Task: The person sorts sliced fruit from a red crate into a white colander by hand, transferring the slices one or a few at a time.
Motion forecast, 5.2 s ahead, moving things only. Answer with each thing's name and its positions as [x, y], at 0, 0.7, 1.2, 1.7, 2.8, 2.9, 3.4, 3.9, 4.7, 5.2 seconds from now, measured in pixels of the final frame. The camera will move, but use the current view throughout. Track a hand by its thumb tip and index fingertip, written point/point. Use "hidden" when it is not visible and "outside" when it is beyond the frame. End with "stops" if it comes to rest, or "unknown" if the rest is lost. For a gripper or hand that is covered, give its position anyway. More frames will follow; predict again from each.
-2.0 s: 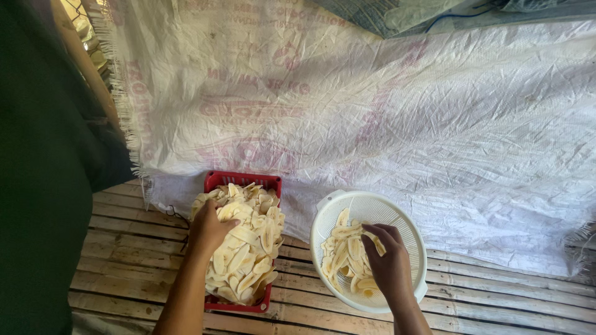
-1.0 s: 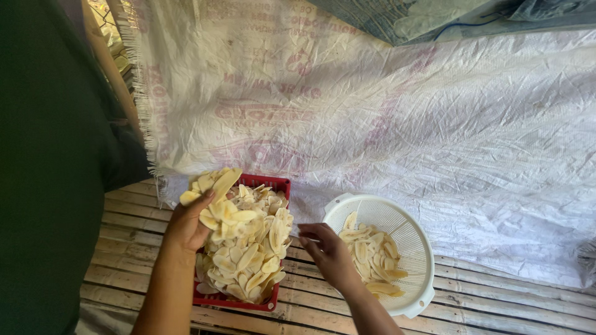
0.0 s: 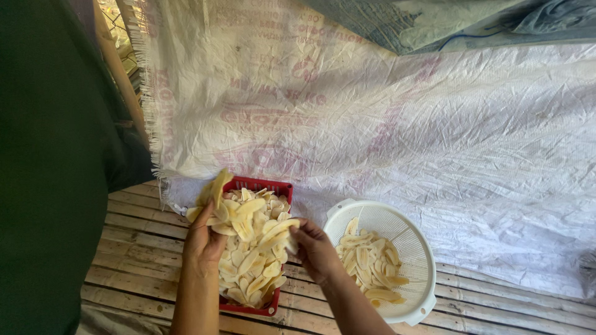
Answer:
large handful of banana slices: [233, 211] [289, 241] [304, 242] [296, 241] [297, 236] [300, 237] [329, 234] [325, 241] [319, 239] [317, 237]
banana slice: [278, 233] [312, 241] hidden hidden hidden hidden hidden hidden hidden hidden
left hand: [209, 201]/[213, 192] [286, 233]/[288, 224] [301, 237]/[300, 224] [292, 234]/[295, 222] [293, 236]/[296, 217] [296, 238]/[299, 218] [336, 244]/[330, 226] [318, 242]/[326, 228] [317, 246]/[320, 229] [316, 242]/[321, 233]
right hand: [294, 229]/[290, 229] [328, 232]/[321, 227] [332, 239]/[334, 227] [363, 225]/[356, 222] [381, 231]/[377, 229] [385, 233]/[383, 230] [362, 244]/[358, 237] [345, 261]/[345, 241] [386, 215]/[383, 204] [341, 251]/[339, 238]

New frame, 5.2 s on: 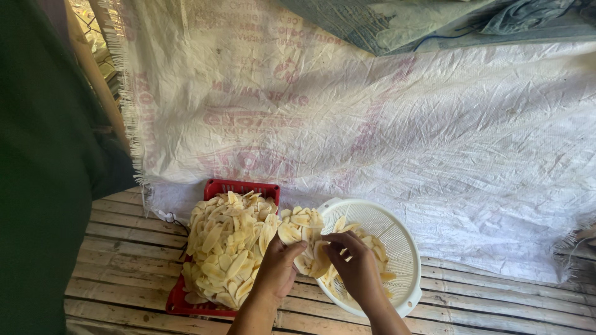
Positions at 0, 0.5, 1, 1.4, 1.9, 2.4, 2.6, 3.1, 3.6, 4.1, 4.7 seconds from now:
large handful of banana slices: [304, 237] [315, 238] [316, 231] [303, 227] [300, 228] [296, 230] [300, 231] [303, 241] [306, 240] [315, 250] [317, 242]
left hand: [303, 242]/[307, 233] [326, 254]/[324, 233] [328, 247]/[321, 223] [309, 232]/[309, 219] [308, 241]/[311, 220] [293, 233]/[300, 218] [294, 229]/[304, 221] [297, 237]/[308, 230] [300, 238]/[313, 231] [317, 260]/[325, 239] [315, 249]/[324, 226]
right hand: [327, 250]/[325, 238] [349, 237]/[346, 233] [371, 226]/[366, 220] [373, 223]/[365, 218] [307, 231]/[307, 208] [374, 214]/[369, 206] [338, 241]/[336, 226] [330, 248]/[326, 238] [342, 239]/[336, 233] [316, 249]/[316, 229] [365, 227]/[363, 221]

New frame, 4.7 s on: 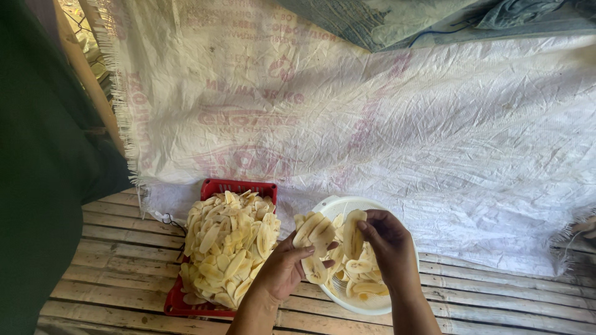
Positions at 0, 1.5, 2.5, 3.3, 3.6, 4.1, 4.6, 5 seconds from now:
large handful of banana slices: [314, 242] [307, 241] [296, 221] [320, 242] [306, 239] [306, 232] [307, 240] [287, 229]
banana slice: hidden [311, 270] [315, 254] hidden hidden hidden hidden hidden
banana slice: hidden hidden hidden hidden hidden hidden [323, 252] [344, 234]
left hand: [312, 249]/[321, 226] [309, 245]/[312, 226] [301, 229]/[304, 211] [322, 260]/[321, 236] [315, 254]/[315, 233] [315, 248]/[315, 225] [305, 242]/[309, 229] [291, 230]/[293, 227]
right hand: [362, 226]/[360, 221] [371, 220]/[371, 207] [332, 254]/[328, 242] [333, 255]/[329, 235] [370, 234]/[364, 220] [326, 248]/[323, 234] [343, 257]/[331, 240] [359, 248]/[353, 236]

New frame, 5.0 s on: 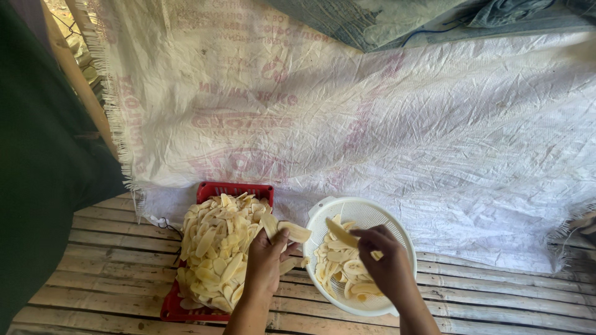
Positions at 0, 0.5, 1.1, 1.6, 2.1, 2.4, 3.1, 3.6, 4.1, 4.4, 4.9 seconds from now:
stuck-together banana slices: hidden hidden hidden hidden hidden hidden hidden [261, 228] [284, 222] [310, 240] [312, 242]
banana slice: [293, 232] [332, 232] hidden hidden hidden hidden hidden hidden hidden hidden hidden
banana slice: hidden hidden [300, 260] [306, 260] [301, 255] [296, 242] hidden hidden hidden hidden hidden
left hand: [287, 231]/[290, 228] [287, 226]/[295, 229] [298, 247]/[299, 240] [292, 263]/[290, 252] [292, 259]/[295, 249] [299, 247]/[293, 243] [259, 224]/[254, 213] [264, 237]/[258, 226] [284, 223]/[282, 219] [302, 231]/[305, 225] [309, 234]/[310, 228]
right hand: [356, 247]/[349, 235] [333, 241]/[331, 225] [335, 233]/[328, 224] [344, 233]/[338, 223] [304, 255]/[307, 245] [319, 240]/[318, 239] [372, 214]/[371, 212] [346, 226]/[344, 223] [298, 230]/[299, 214] [331, 231]/[326, 226] [364, 225]/[361, 222]

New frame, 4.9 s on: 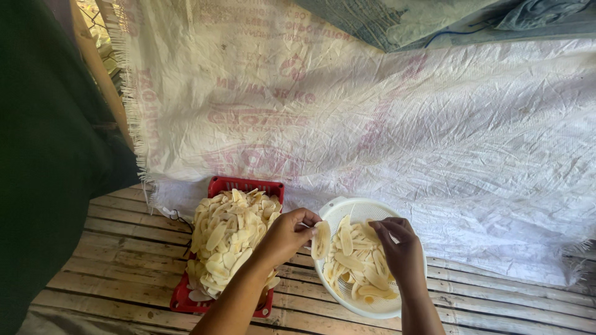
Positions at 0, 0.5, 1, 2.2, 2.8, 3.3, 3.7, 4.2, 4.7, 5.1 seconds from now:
small stack of banana slices: hidden hidden [279, 220] [309, 235] [313, 240] [312, 237] [316, 243] stops
left hand: [318, 231]/[320, 225] [294, 201]/[285, 194] [275, 231]/[279, 215] [299, 229]/[311, 227] [306, 237]/[318, 236] [297, 230]/[314, 228] [303, 238]/[320, 237] [318, 252]/[317, 228] [323, 254]/[326, 230] [303, 235]/[319, 228]
right hand: [374, 226]/[371, 223] [364, 223]/[364, 211] [360, 228]/[359, 216] [352, 235]/[360, 214] [332, 244]/[327, 235] [343, 245]/[344, 227] [334, 246]/[331, 239] [329, 247]/[333, 237] [325, 246]/[325, 237] [358, 236]/[353, 232]

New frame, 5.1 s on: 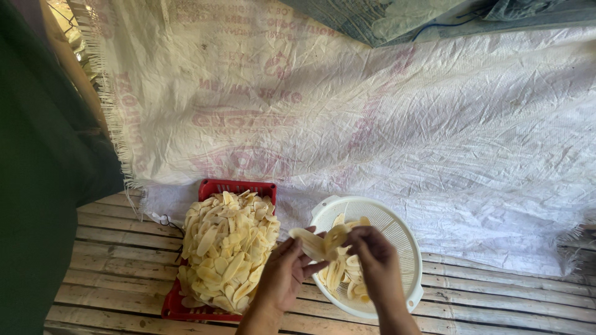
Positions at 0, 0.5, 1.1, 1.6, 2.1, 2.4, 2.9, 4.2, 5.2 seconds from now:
small stack of banana slices: [311, 243] [303, 240] [312, 259] hidden hidden hidden hidden hidden hidden
small bunch of banana slices: hidden hidden hidden hidden [224, 226] [235, 221] [247, 223] [305, 256] [323, 249]
left hand: [297, 239]/[313, 231] [301, 250]/[305, 228] [309, 266]/[307, 231] [249, 234]/[246, 216] [239, 243]/[227, 233] [246, 233]/[236, 227] [239, 217]/[239, 215] [302, 239]/[298, 239] [316, 247]/[317, 236]
right hand: [352, 238]/[347, 234] [323, 259]/[317, 240] [357, 227]/[356, 212] [354, 232]/[346, 226] [347, 236]/[341, 228] [337, 243]/[332, 234] [311, 245]/[307, 235] [361, 233]/[361, 228] [387, 226]/[383, 226]

